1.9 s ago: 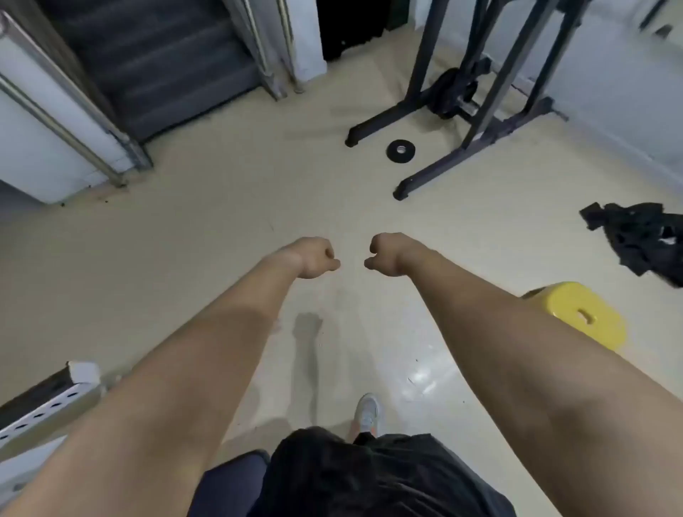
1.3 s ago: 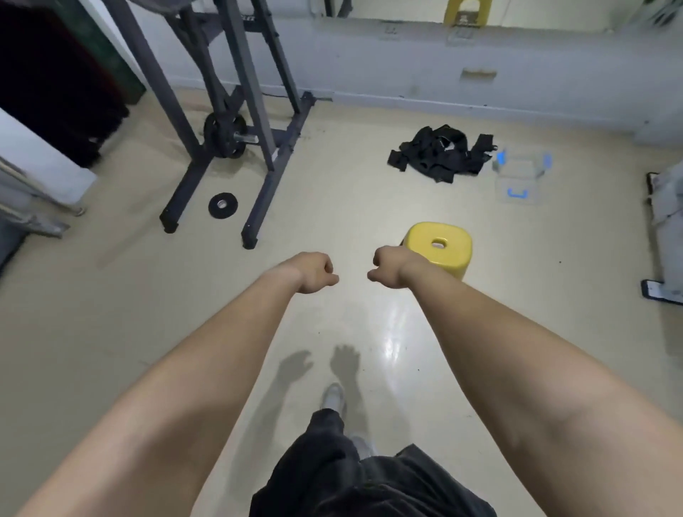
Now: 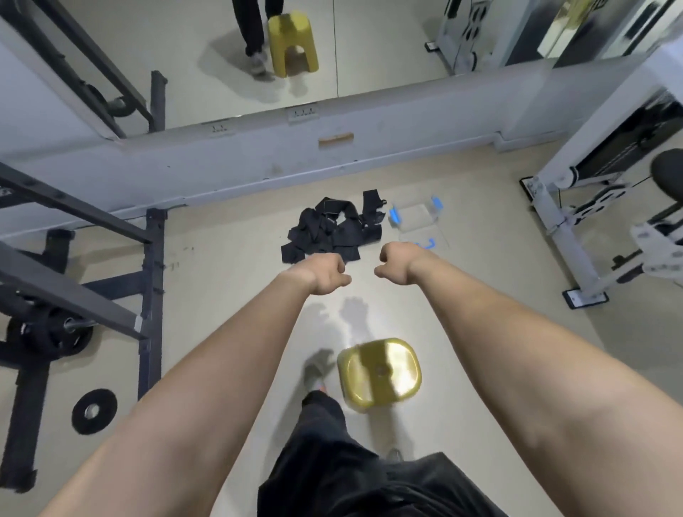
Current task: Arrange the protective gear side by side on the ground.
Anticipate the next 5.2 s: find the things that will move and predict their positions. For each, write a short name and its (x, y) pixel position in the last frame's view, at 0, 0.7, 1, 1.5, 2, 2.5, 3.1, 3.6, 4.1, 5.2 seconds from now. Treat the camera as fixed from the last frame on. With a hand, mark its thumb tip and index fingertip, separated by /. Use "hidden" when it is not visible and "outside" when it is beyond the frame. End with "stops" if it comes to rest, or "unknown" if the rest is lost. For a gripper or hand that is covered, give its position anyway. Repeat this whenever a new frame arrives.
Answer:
left hand: (347, 277)/(340, 277) (318, 143)/(312, 145) (327, 117)/(320, 124) (318, 150)/(318, 153) (337, 216)/(336, 216) (339, 226)/(336, 228) (345, 250)/(342, 249) (333, 237)/(332, 236) (333, 225)/(327, 225) (325, 221)/(324, 219)
right hand: (379, 270)/(386, 262) (345, 139)/(350, 138) (347, 111)/(350, 117) (335, 149)/(338, 152) (352, 213)/(353, 214) (350, 223)/(352, 222) (355, 248)/(355, 247) (346, 238)/(346, 235) (342, 240)/(339, 232) (331, 222)/(334, 223)

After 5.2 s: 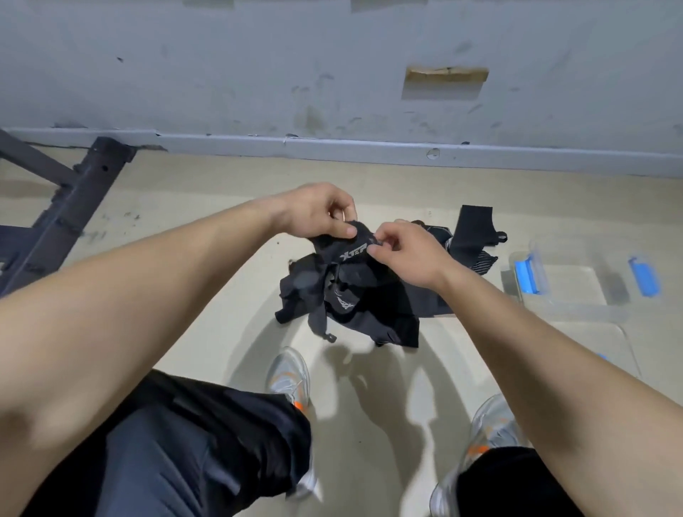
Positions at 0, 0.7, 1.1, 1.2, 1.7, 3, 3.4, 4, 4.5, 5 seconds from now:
black XTEP wrist wrap: (350, 256) (387, 228) (421, 209) (426, 223) (403, 340) (344, 357) (351, 341) (354, 329) (342, 330) (332, 336)
dark gray wrist wrap with gray lettering: hidden hidden hidden hidden hidden (368, 300) (372, 299) (377, 288) hidden hidden
left hand: (353, 237)/(350, 232) (386, 186)/(373, 193) (394, 162)/(422, 221) (421, 206)/(429, 241) (405, 385)/(387, 380) (320, 341)/(325, 333) (339, 327)/(348, 326) (337, 313)/(346, 308) (327, 303)/(342, 301) (315, 317)/(325, 311)
right hand: (368, 246)/(375, 252) (385, 206)/(381, 211) (435, 145)/(425, 141) (454, 144)/(445, 136) (436, 233)/(424, 216) (390, 315)/(404, 292) (389, 301)/(383, 302) (399, 291)/(397, 287) (357, 288)/(379, 311) (394, 284)/(380, 293)

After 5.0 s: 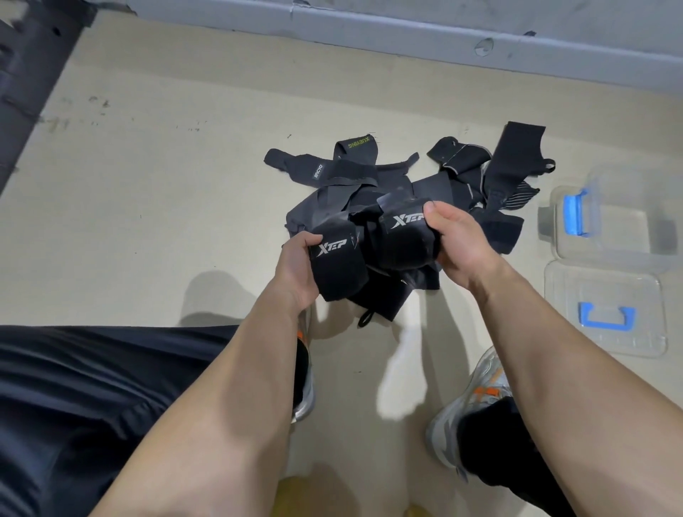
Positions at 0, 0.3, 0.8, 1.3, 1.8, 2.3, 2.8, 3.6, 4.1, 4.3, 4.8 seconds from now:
black XTEP wrist wrap: (343, 265) (351, 270) (346, 277) (377, 248) (391, 253) (403, 202) (503, 67) (467, 142) (367, 157) (371, 184) (403, 179)
black XTEP wrist wrap: (406, 235) (409, 242) (427, 265) (448, 229) (478, 192) (615, 113) (636, 134) (531, 111) (416, 74) (385, 37) (469, 133)
black wrist wrap with yellow XUEYING logo: hidden hidden hidden hidden hidden hidden (514, 396) (495, 339) (441, 309) (501, 285) (606, 302)
left hand: (324, 241)/(335, 236) (341, 240)/(350, 241) (356, 223)/(359, 222) (361, 200)/(376, 200) (377, 209)/(390, 214) (432, 4)/(448, 22) outside outside outside outside (469, 27)/(472, 5)
right hand: (426, 209)/(406, 218) (413, 218)/(418, 233) (436, 262)/(434, 261) (441, 207)/(428, 197) (502, 160)/(483, 155) outside outside outside (453, 254)/(489, 256) (528, 163)/(534, 194) (622, 44)/(610, 81)

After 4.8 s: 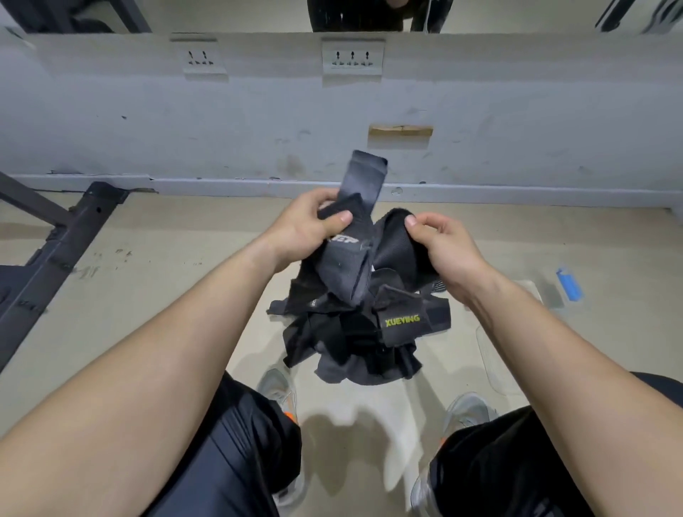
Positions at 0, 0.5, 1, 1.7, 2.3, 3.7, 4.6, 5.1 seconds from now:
black XTEP wrist wrap: (333, 279) (345, 282) (333, 283) (296, 288) (349, 274) (364, 263) (371, 271) (347, 280)
black XTEP wrist wrap: (357, 256) (364, 256) (338, 252) (307, 243) (358, 258) (371, 255) (373, 268) (349, 278)
black wrist wrap with yellow XUEYING logo: (410, 317) (416, 297) (390, 312) (421, 288) (430, 310) (430, 310) hidden hidden
left hand: (346, 218)/(348, 208) (360, 232)/(370, 228) (340, 210)/(352, 214) (296, 202)/(305, 209) (357, 221)/(371, 218) (367, 181)/(377, 186) (350, 193)/(359, 200) (339, 199)/(332, 192)
right hand: (403, 219)/(402, 233) (402, 211)/(410, 219) (379, 281)/(363, 257) (423, 266)/(426, 261) (379, 227)/(379, 203) (387, 196)/(384, 196) (385, 219)/(369, 233) (368, 282)/(355, 299)

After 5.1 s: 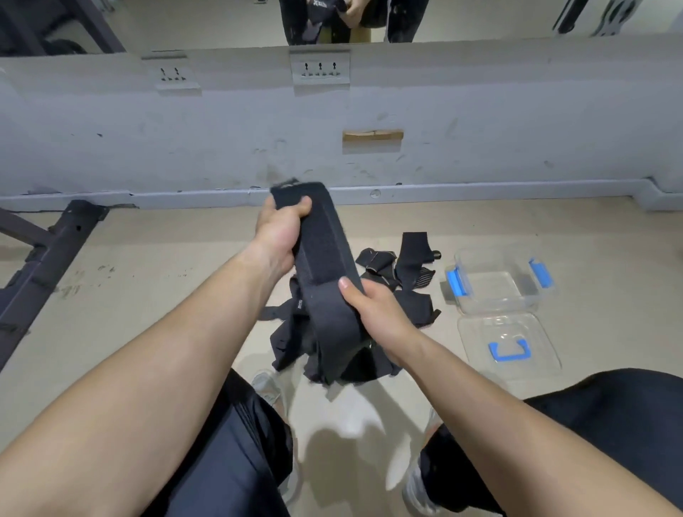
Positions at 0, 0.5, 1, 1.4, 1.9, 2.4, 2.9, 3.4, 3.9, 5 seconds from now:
black XTEP wrist wrap: (326, 279) (221, 344) (223, 331) (222, 321) (216, 329) (217, 332) (229, 327) stops
black XTEP wrist wrap: (328, 277) (222, 343) (222, 329) (222, 319) (216, 328) (217, 331) (230, 325) stops
black wrist wrap with white NCYO logo: (304, 305) (304, 305) (304, 305) (304, 305) (304, 305) (304, 305) (307, 304) (316, 303) (303, 336) (269, 239)
dark gray wrist wrap with gray lettering: hidden (382, 314) (382, 314) (382, 314) (382, 314) (382, 314) (385, 305) (376, 307) (363, 308) (363, 308)
left hand: (310, 201)/(303, 196) (182, 283)/(167, 273) (201, 280)/(194, 272) (212, 316)/(209, 330) (233, 386)/(237, 387) (252, 377)/(248, 372) (300, 317)/(300, 312) (292, 295)/(291, 297) (275, 342)/(285, 334) (229, 228)/(234, 214)
right hand: (341, 277)/(331, 295) (253, 374)/(257, 384) (251, 383)/(249, 387) (239, 376)/(242, 369) (245, 373)/(246, 371) (277, 370)/(275, 371) (336, 301)/(337, 283) (353, 332)/(344, 333) (320, 291)/(319, 279) (302, 236)/(298, 242)

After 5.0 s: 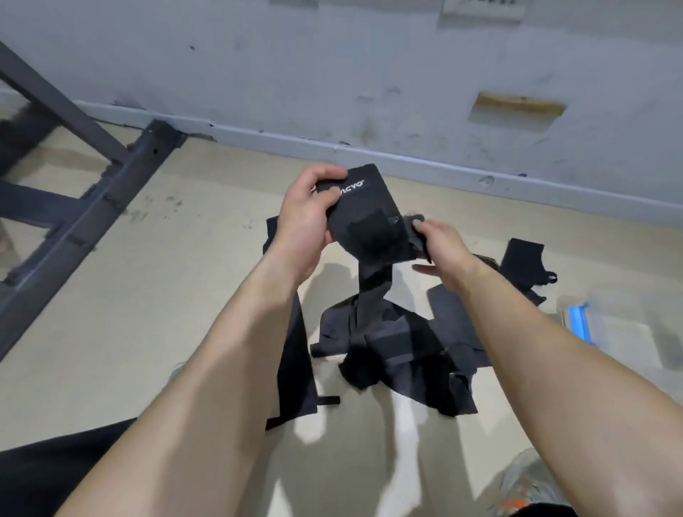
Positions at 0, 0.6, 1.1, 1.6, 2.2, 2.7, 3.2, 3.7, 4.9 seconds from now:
black wrist wrap with yellow XUEYING logo: hidden hidden hidden (380, 346) (431, 308) (429, 312) (408, 319) (382, 200) (351, 248)
black wrist wrap with yellow XUEYING logo: hidden hidden (366, 285) (366, 285) (366, 285) (366, 285) (366, 285) (366, 285) (405, 298)
black wrist wrap with white NCYO logo: (366, 219) (362, 306) (368, 393) (361, 412) (381, 400) (389, 398) (348, 425) (351, 322) (345, 393)
left hand: (333, 198)/(347, 181) (350, 262)/(352, 225) (359, 363)/(373, 340) (348, 365)/(345, 372) (398, 337)/(387, 317) (411, 315)/(408, 314) (378, 322)/(360, 339) (356, 215)/(356, 229) (348, 374)/(344, 372)
right hand: (412, 225)/(405, 232) (386, 345)/(383, 347) (443, 403)/(434, 397) (399, 360)/(389, 326) (426, 295)/(422, 298) (432, 310)/(425, 320) (451, 309)/(439, 300) (414, 203)/(399, 193) (422, 289)/(430, 286)

